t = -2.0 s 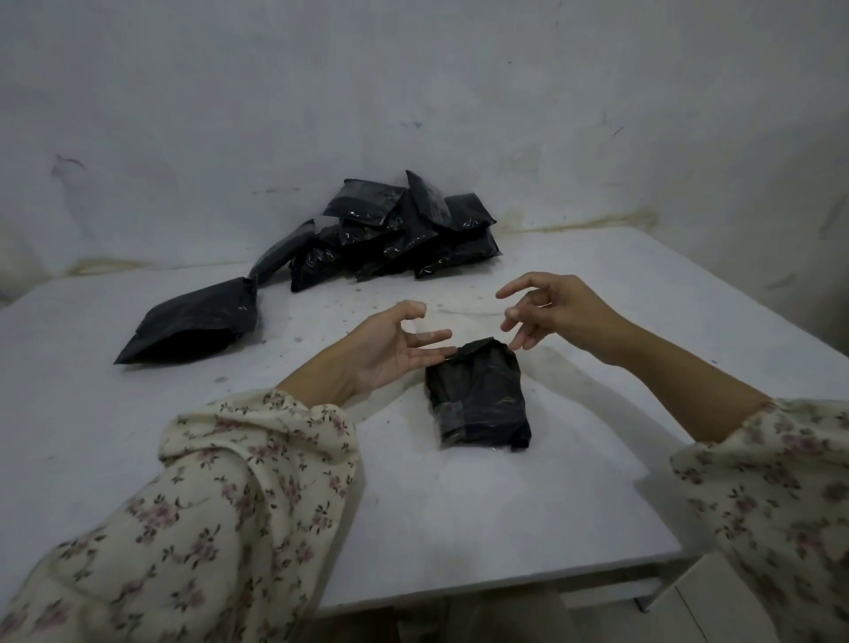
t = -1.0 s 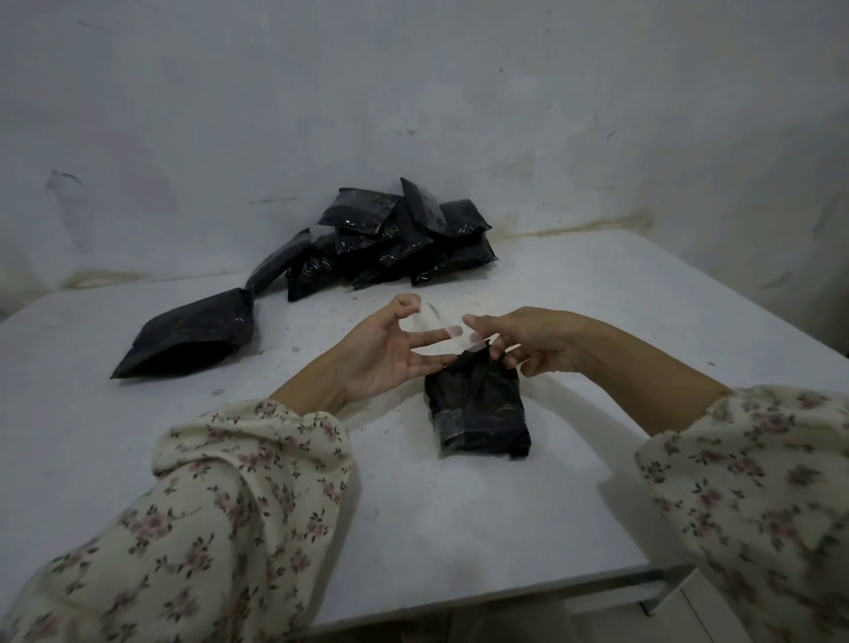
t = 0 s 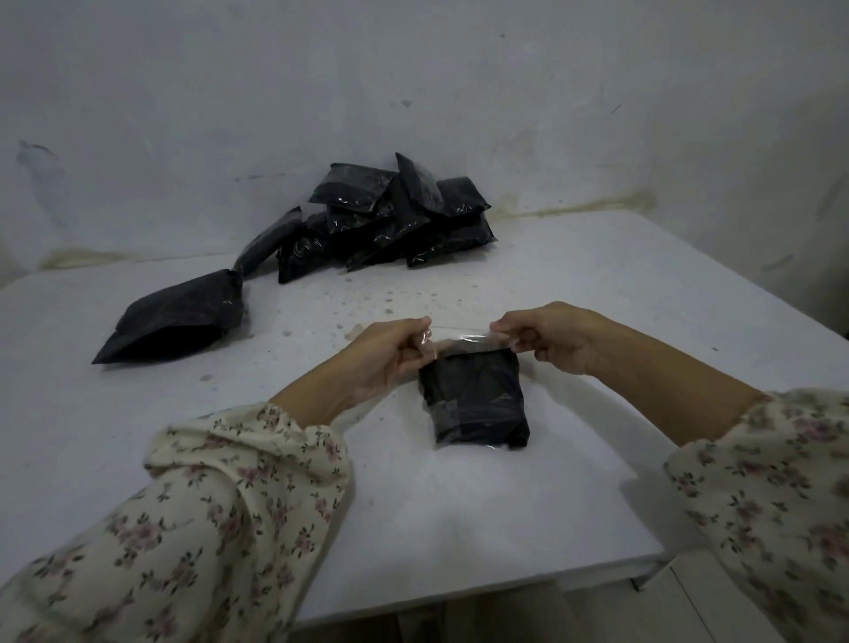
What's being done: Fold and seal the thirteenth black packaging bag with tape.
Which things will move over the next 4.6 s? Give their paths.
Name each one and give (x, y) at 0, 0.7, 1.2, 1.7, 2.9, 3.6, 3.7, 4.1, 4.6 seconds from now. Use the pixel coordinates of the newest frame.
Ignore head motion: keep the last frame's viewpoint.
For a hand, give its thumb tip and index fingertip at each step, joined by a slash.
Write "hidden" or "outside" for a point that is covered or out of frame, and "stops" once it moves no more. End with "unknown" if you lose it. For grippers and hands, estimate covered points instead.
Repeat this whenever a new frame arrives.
short clear tape strip: (462, 339) (466, 348) (468, 351) (467, 358) (449, 361) (445, 364) (445, 364) (449, 362) (459, 365)
left hand: (432, 324)/(433, 337) (439, 340)/(438, 345) (437, 351)/(439, 350) (440, 362)/(436, 356) (437, 361)/(437, 360) (431, 362)/(408, 340) (432, 362)/(408, 340) (434, 368)/(441, 340) (439, 399)/(428, 355)
right hand: (491, 335)/(495, 337) (492, 341)/(492, 346) (496, 345)/(495, 353) (491, 347)/(507, 354) (466, 369)/(449, 351) (470, 371)/(465, 359) (470, 373)/(464, 361) (472, 375)/(467, 368) (474, 379)/(483, 332)

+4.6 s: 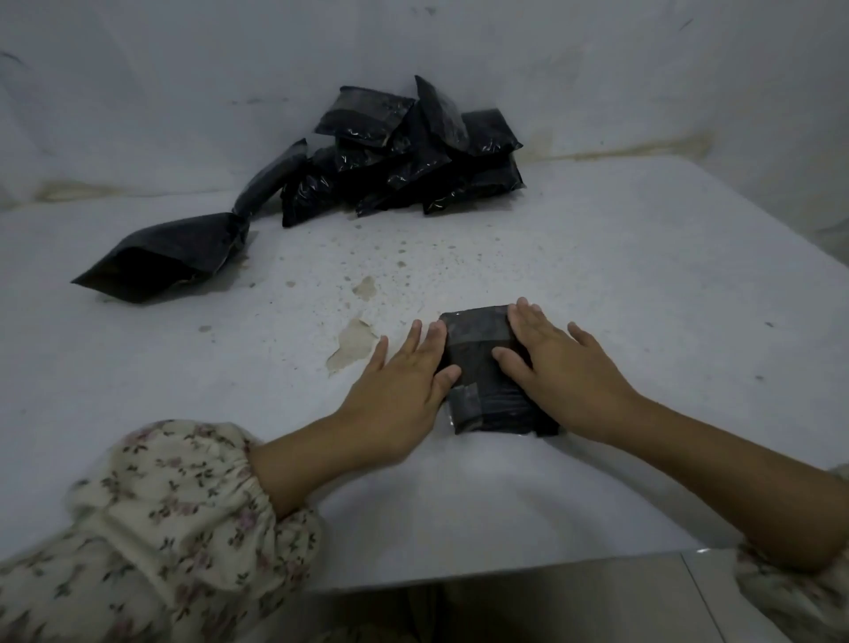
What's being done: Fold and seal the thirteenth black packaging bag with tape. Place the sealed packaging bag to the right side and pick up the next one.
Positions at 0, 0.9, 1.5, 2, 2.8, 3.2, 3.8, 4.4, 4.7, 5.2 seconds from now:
small black packaging bag: (488, 371) (347, 223) (268, 145) (280, 144) (276, 150) stops
wide black packaging bag: (167, 256) (167, 256) (163, 244) (191, 236) (279, 241) (334, 246) (364, 313) (369, 339) (377, 345) (370, 370)
left hand: (454, 365)/(443, 316) (298, 206)/(298, 194) (237, 256)/(217, 204) (244, 244)/(241, 190) (205, 202)/(225, 189) (283, 201)/(306, 235) (319, 315)/(334, 297) (327, 324)/(332, 314) (337, 320)/(329, 324) (295, 353)/(303, 338)
right hand: (493, 345)/(506, 293) (349, 238)/(362, 235) (266, 156)/(291, 157) (297, 164)/(304, 180) (279, 250)/(350, 196) (359, 291)/(364, 229) (401, 284)/(414, 278) (405, 318)/(399, 309) (413, 311)/(421, 312) (430, 328)/(416, 318)

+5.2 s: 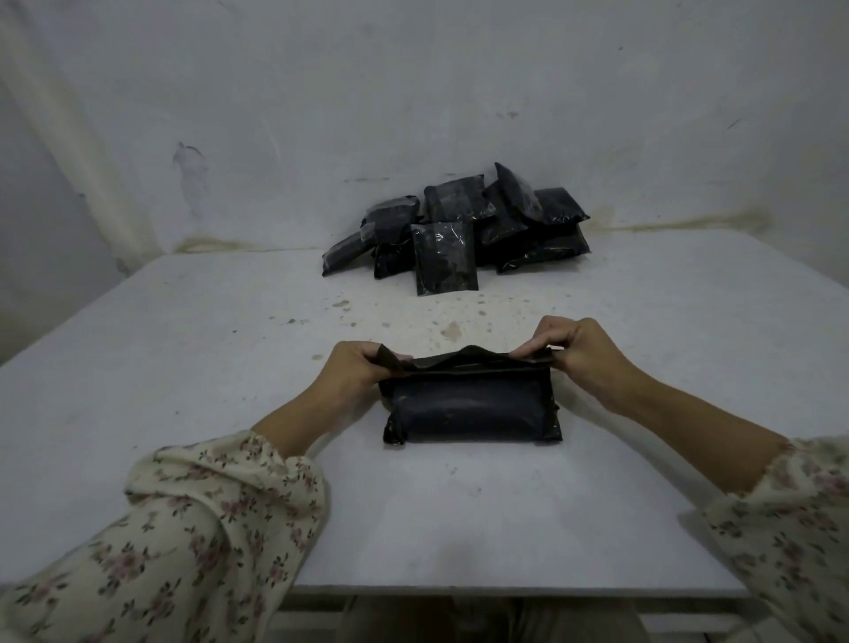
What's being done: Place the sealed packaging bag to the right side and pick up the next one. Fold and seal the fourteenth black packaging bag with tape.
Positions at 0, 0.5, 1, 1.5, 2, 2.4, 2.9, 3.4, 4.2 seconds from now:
left hand: (398, 381)/(409, 367) (413, 378)/(418, 362) (415, 367)/(406, 327) (460, 433)/(473, 389) (455, 421)/(471, 393) (441, 407)/(439, 366) (409, 377)/(419, 352) (386, 382)/(401, 394) (428, 407)/(414, 397)
right hand: (521, 365)/(513, 355) (511, 373)/(488, 334) (472, 360)/(465, 336) (451, 359)/(458, 361) (467, 370)/(456, 378) (456, 403)/(450, 382) (447, 394)/(433, 363) (451, 402)/(427, 365) (483, 412)/(479, 389)

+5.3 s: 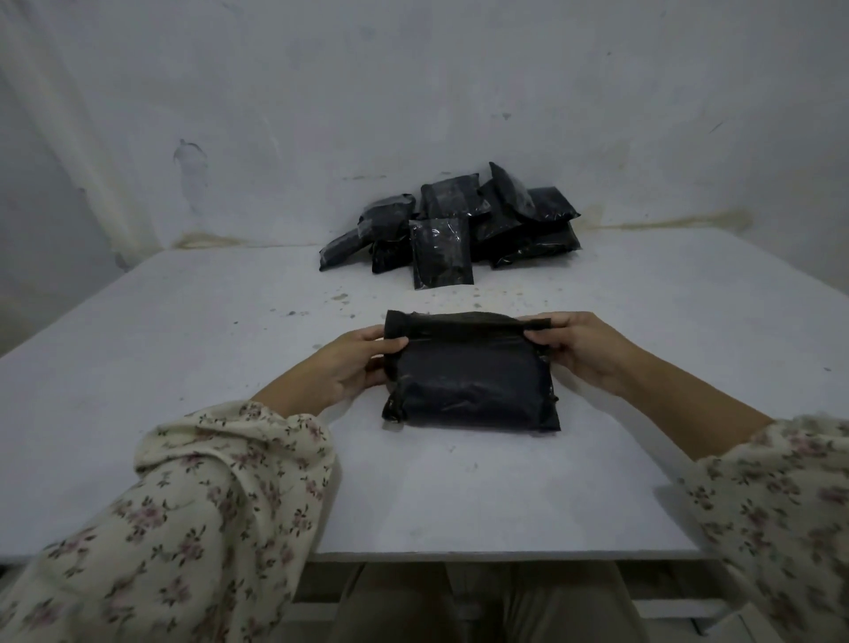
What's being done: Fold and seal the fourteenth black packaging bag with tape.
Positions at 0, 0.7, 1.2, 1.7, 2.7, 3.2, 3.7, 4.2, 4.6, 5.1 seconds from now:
wide black packaging bag: (470, 374) (465, 393) (466, 395) (461, 395) (452, 407) (453, 409) (456, 406) (460, 406) (461, 406) (612, 401)
left hand: (407, 343)/(415, 331) (416, 336)/(400, 357) (402, 377)/(416, 360) (400, 351)/(415, 355) (414, 373)/(421, 367) (388, 377)/(419, 368) (474, 419)/(466, 378) (477, 426)/(489, 373) (485, 439)/(489, 379) (648, 433)/(651, 378)
right hand: (527, 340)/(511, 328) (513, 353)/(502, 345) (514, 360)/(496, 341) (469, 357)/(470, 361) (477, 370)/(476, 375) (487, 395)/(470, 382) (487, 394)/(474, 389) (522, 385)/(516, 390) (544, 399)/(510, 387) (689, 383)/(655, 377)

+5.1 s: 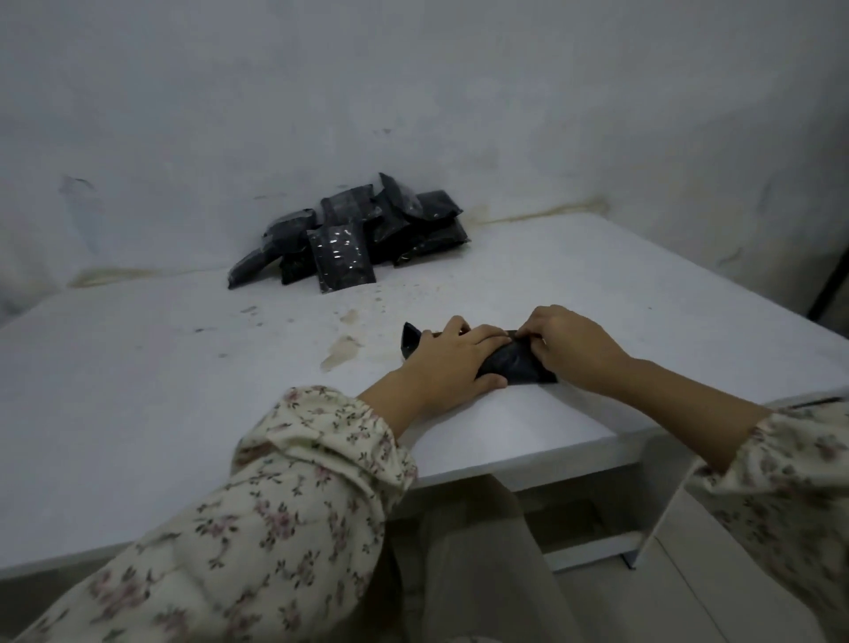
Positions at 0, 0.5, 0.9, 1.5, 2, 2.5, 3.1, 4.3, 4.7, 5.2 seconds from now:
wide black packaging bag: (483, 357) (605, 343) (641, 342) (713, 355) (743, 368) (749, 367) (752, 367) (403, 350) (391, 354) (390, 359)
long clear tape strip: hidden hidden hidden (825, 378) outside outside outside (432, 281) (371, 291) (365, 302)
left hand: (507, 375)/(510, 332) (646, 371)/(644, 321) (703, 370)/(681, 326) (776, 391)/(751, 348) (817, 411)/(779, 360) (823, 411)/(786, 360) (820, 411)/(787, 361) (445, 373)/(436, 339) (368, 272)/(381, 303) (339, 283)/(350, 299)
right hand: (537, 331)/(516, 332) (667, 332)/(637, 325) (708, 336)/(679, 328) (791, 362)/(795, 355) (832, 380)/outside outside outside (449, 269)/(443, 246) (386, 281)/(371, 259) (397, 298)/(386, 290)

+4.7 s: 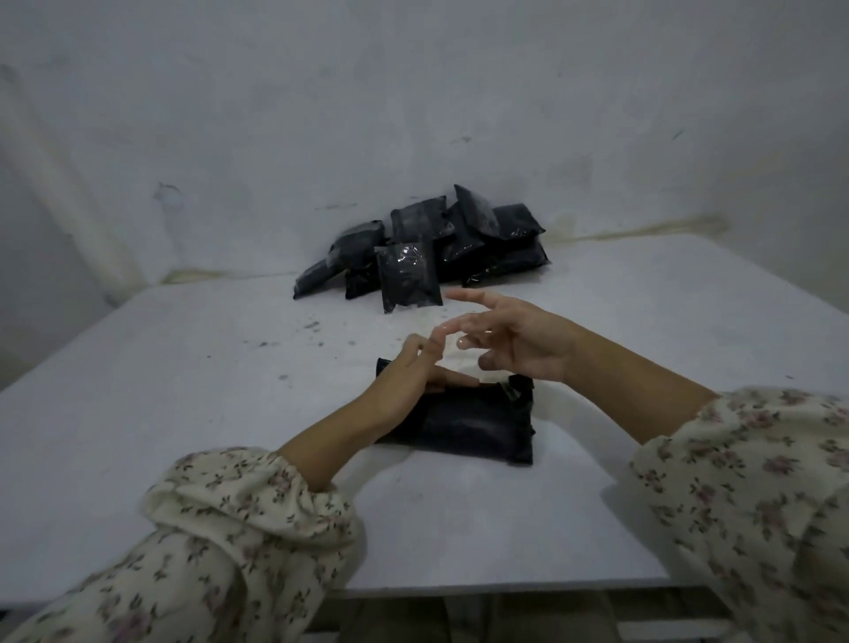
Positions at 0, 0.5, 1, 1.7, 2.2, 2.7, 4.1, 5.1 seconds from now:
long clear tape strip: (439, 334) (431, 344) (441, 350) (451, 360) (462, 345) (462, 377) (463, 395) (433, 376)
left hand: (440, 323)/(450, 349) (405, 323)/(416, 344) (411, 326)/(423, 345) (398, 330)/(411, 346) (398, 329)/(412, 347) (396, 339)/(412, 354) (396, 356)/(417, 371) (400, 352)/(416, 369)
right hand: (458, 329)/(443, 297) (468, 344)/(455, 330) (485, 360)/(467, 342) (512, 367)/(506, 371) (524, 334)/(520, 339) (521, 376)/(531, 375) (514, 414)/(515, 413) (440, 378)/(438, 382)

